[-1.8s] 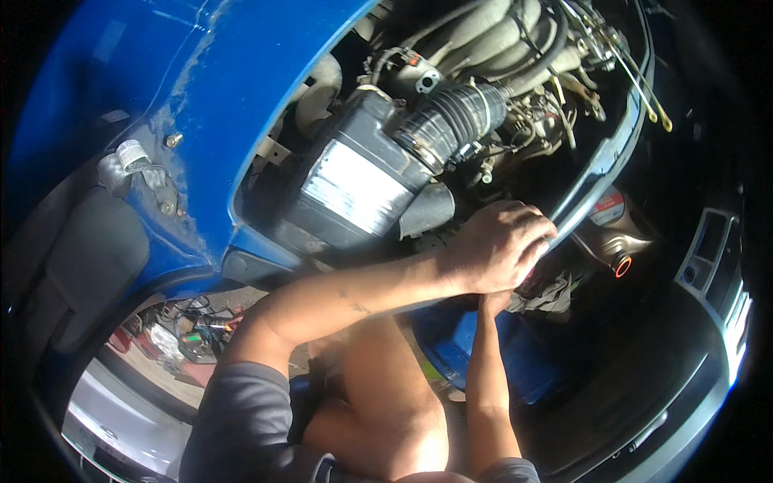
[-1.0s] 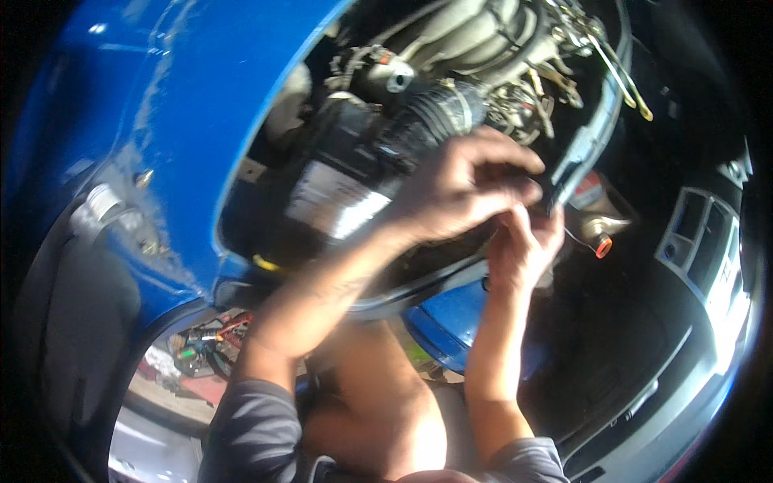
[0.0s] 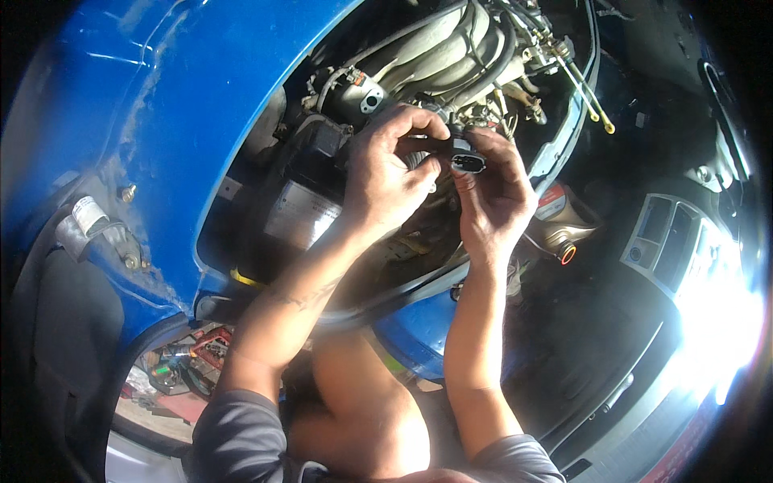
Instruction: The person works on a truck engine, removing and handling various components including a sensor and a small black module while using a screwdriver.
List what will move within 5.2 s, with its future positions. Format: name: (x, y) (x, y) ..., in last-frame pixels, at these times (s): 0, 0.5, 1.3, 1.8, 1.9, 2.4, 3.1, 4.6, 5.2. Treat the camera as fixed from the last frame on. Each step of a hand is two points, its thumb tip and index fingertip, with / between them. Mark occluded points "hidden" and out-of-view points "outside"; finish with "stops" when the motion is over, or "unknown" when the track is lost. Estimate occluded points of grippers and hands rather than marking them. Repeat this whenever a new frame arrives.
small black sensor: (457, 153) (456, 130) (424, 75) (377, 82) (376, 85) (368, 88) (375, 84) (373, 87) (388, 89)
left hand: (436, 159)/(441, 134) (436, 150)/(436, 118) (464, 176)/(447, 129) (486, 203)/(485, 187) (484, 199)/(484, 183) (485, 202)/(484, 186) (488, 199)/(487, 183) (479, 191)/(476, 191) (375, 101)/(373, 92)
right hand: (461, 164)/(478, 139) (450, 148)/(463, 126) (448, 76)/(451, 79) (388, 92)/(380, 68) (390, 93)/(379, 70) (387, 98)/(379, 76) (391, 97)/(380, 75) (393, 94)/(388, 76) (501, 199)/(524, 176)

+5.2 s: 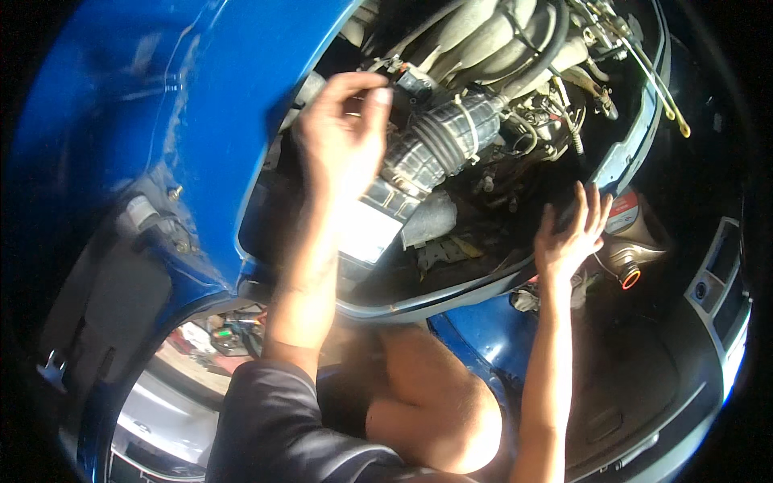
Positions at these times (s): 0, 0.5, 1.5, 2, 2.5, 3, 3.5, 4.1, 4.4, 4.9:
left hand: (395, 97)/(393, 87) (402, 102)/(418, 80) (409, 100)/(412, 72) (419, 93)/(415, 66) (410, 100)/(419, 72) (402, 97)/(417, 72) (401, 103)/(413, 79) stops
right hand: (559, 203)/(584, 179) (542, 208)/(552, 190) (543, 213)/(549, 200) stops

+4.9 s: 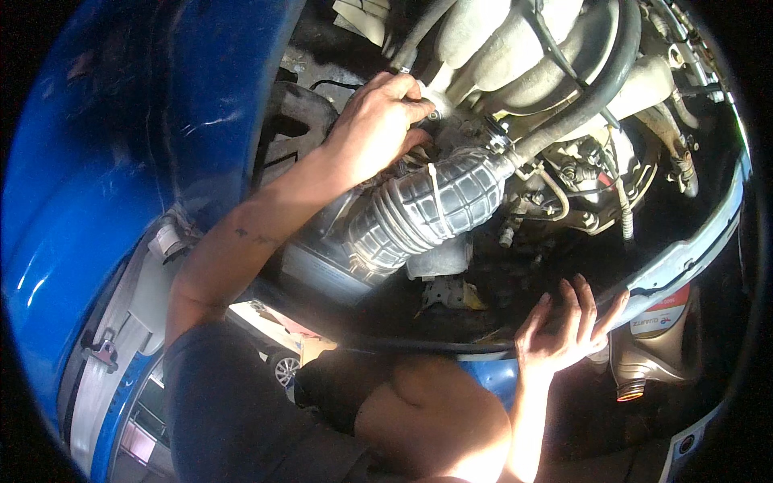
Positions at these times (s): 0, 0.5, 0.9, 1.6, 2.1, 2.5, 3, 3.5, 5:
small black sensor: (423, 117) (431, 118) hidden hidden (448, 100) hidden hidden hidden hidden
left hand: (419, 133)/(431, 105) (426, 132)/(434, 104) (432, 116)/(442, 101) (441, 107)/(432, 100) (429, 123)/(441, 92) (422, 95)/(428, 78) (398, 82)/(415, 52) (408, 292)/(415, 286) (459, 313)/(464, 302)
right hand: (558, 296)/(569, 284) (562, 296)/(575, 283) (560, 285)/(572, 270) (562, 281)/(574, 268) (565, 282)/(573, 267) (559, 279)/(574, 264) (574, 352)/(584, 343) (507, 288)/(513, 284) (476, 85)/(494, 71)

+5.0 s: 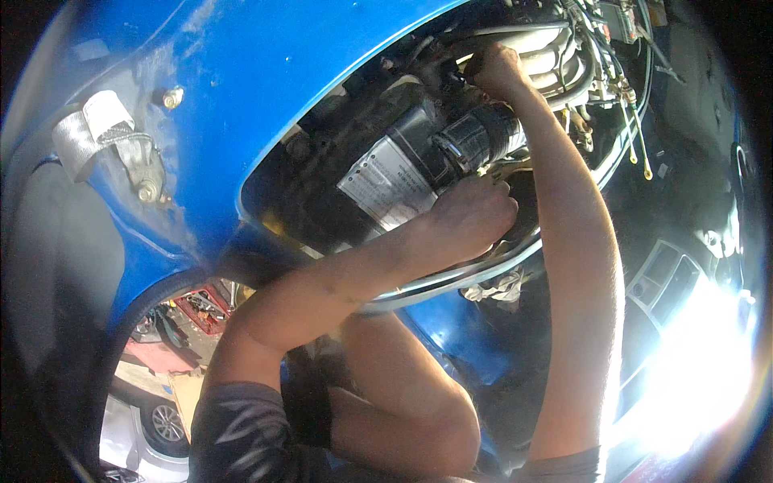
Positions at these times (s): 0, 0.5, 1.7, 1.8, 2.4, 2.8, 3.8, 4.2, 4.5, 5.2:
stubby dark-handled screwdriver: hidden hidden hidden hidden hidden hidden hidden (434, 138) (416, 122) (424, 121)
left hand: (491, 223)/(495, 213) (489, 219)/(492, 215) (494, 217)/(496, 217) (493, 218)/(496, 217) (496, 216)/(497, 214) (498, 216)/(498, 216) (484, 151)/(486, 138) (436, 148)/(455, 136) (425, 143)/(440, 127) (421, 137)/(436, 127)
right hand: (467, 69)/(476, 64) (464, 71)/(475, 64) (473, 64)/(473, 51) (475, 61)/(474, 46) (468, 62)/(471, 49) (467, 62)/(474, 47) (458, 73)/(463, 66) (452, 59)/(454, 59) (446, 56)/(450, 55) (570, 241)/(569, 238)

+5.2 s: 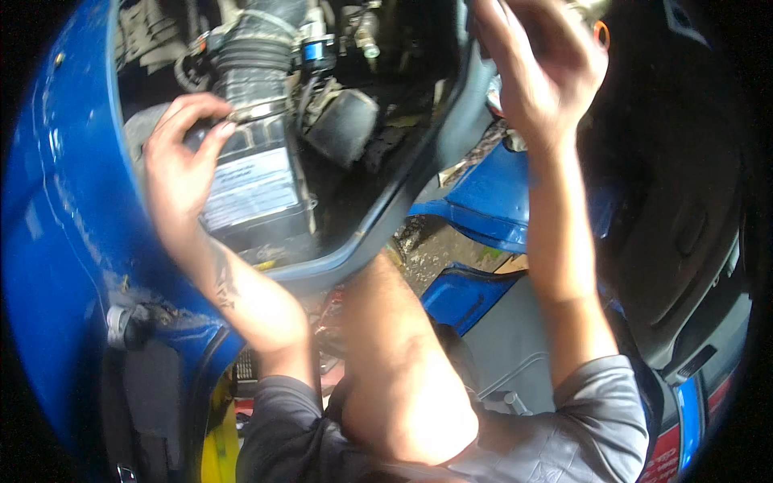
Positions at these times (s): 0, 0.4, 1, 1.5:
left hand: (222, 132)/(216, 116) (226, 131)/(215, 113) (158, 104)/(154, 84) (168, 55)/(165, 48)
right hand: (468, 12)/(472, 8) (474, 124)/(475, 122) (500, 90)/(501, 84) (213, 33)/(214, 15)

